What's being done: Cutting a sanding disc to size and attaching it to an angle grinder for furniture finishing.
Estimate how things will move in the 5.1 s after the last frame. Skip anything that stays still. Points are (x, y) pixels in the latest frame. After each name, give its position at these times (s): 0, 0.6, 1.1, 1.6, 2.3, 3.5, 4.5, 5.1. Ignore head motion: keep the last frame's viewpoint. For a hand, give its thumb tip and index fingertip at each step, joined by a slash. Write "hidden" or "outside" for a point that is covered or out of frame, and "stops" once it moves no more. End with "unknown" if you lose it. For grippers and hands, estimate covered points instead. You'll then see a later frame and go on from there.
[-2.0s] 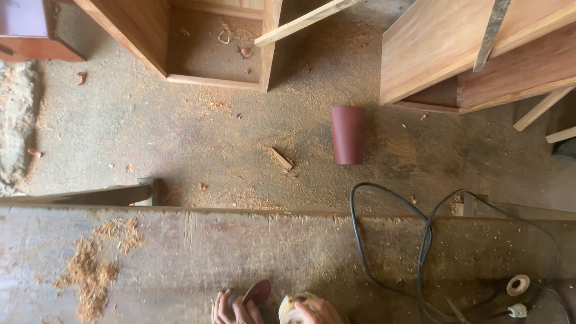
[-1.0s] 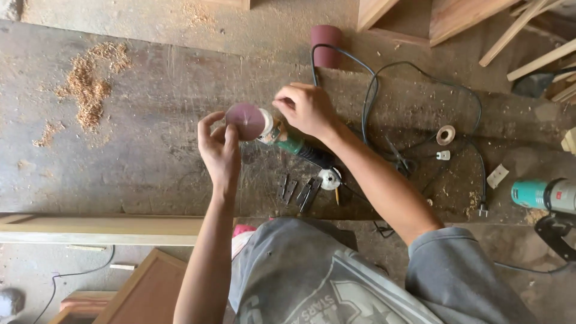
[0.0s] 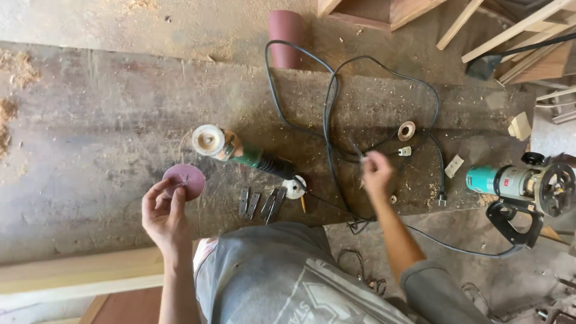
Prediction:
maroon sanding disc: (184, 182) (185, 174) (169, 166) (167, 171) (161, 166) (196, 161) (206, 151) (203, 152)
round tan backing pad: (406, 131) (397, 142) (260, 143) (197, 146) (201, 146) (201, 146) hidden hidden
left hand: (178, 193)/(166, 183) (178, 183)/(170, 177) (161, 175)/(169, 177) (159, 179)/(166, 183) (143, 175)/(154, 172) (177, 162)/(184, 165) (196, 153)/(185, 148) (199, 153)/(189, 150)
right hand: (363, 162)/(365, 159) (390, 151)/(394, 148) (282, 145)/(282, 142) (225, 145)/(221, 138) (342, 192)/(343, 189) (215, 152)/(214, 150) (212, 143)/(219, 136) (209, 150)/(215, 142)

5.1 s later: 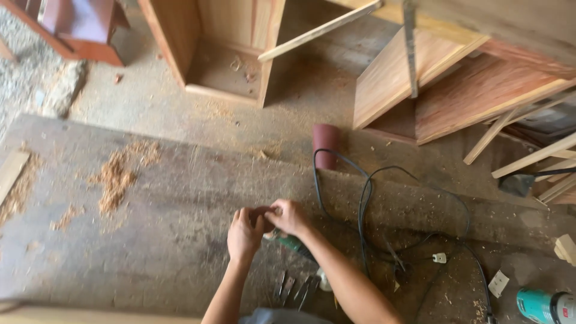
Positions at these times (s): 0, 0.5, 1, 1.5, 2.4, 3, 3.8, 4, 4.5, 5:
small metal lock nut: hidden hidden hidden hidden hidden (283, 223) (283, 227) (282, 223) (259, 227) (261, 227)
left hand: (260, 216)/(252, 213) (261, 219)/(256, 216) (265, 222)/(256, 216) (261, 224)/(254, 217) (263, 224)/(252, 214) (261, 220)/(251, 215) (264, 221)/(257, 213) (264, 221)/(253, 211) (268, 231)/(257, 215) (268, 227)/(259, 217)
right hand: (266, 215)/(271, 210) (267, 219)/(272, 216) (272, 219)/(274, 216) (270, 222)/(272, 218) (269, 218)/(273, 213) (284, 218)/(281, 207) (293, 220)/(291, 213) (292, 215)/(290, 208) (274, 219)/(277, 215) (278, 218)/(284, 212)

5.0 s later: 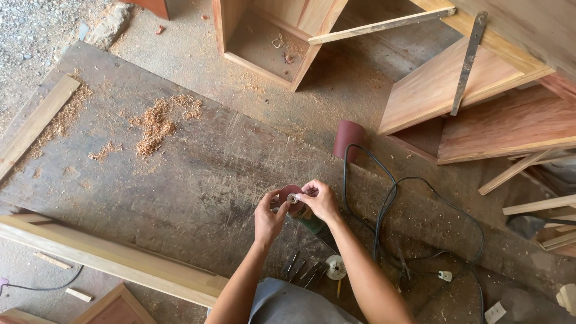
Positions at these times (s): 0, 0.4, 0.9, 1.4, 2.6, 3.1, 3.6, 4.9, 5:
left hand: (288, 202)/(280, 190) (290, 201)/(282, 194) (291, 197)/(284, 191) (303, 213)/(289, 206) (305, 209)/(289, 201) (307, 208)/(291, 201) (306, 208)/(290, 200) (308, 212)/(292, 204) (307, 213)/(292, 205)
right hand: (297, 196)/(304, 192) (294, 199)/(303, 198) (293, 197)/(291, 182) (288, 194)/(287, 191) (301, 193)/(297, 185) (298, 193)/(292, 191) (304, 194)/(293, 179) (303, 194)/(288, 188) (303, 197)/(291, 195)

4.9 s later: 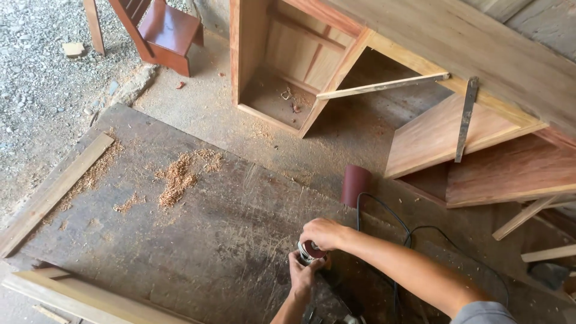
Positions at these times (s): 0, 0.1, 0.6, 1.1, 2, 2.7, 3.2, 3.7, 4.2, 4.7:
maroon sanding disc: (313, 248) (313, 245) (313, 243) (308, 240) (397, 289) hidden hidden hidden outside hidden
green angle grinder: (322, 272) (322, 274) (320, 273) (322, 272) outside outside outside outside outside outside
small metal lock nut: (315, 244) (315, 245) (313, 243) (308, 240) hidden hidden hidden hidden outside hidden
left hand: (321, 258)/(305, 249) (321, 258)/(305, 250) (318, 258)/(303, 249) (315, 254)/(300, 245) (371, 301)/(356, 274) outside outside outside outside outside
right hand: (316, 239)/(301, 233) (316, 242)/(304, 240) (317, 243)/(307, 234) (314, 244)/(312, 231) outside/(398, 294) outside outside outside outside outside

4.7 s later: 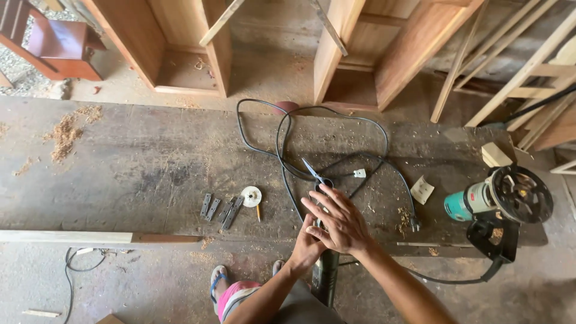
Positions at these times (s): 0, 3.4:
black power cord with white plug: (359, 173) (356, 282)
left hand: (335, 237)/(327, 213) outside

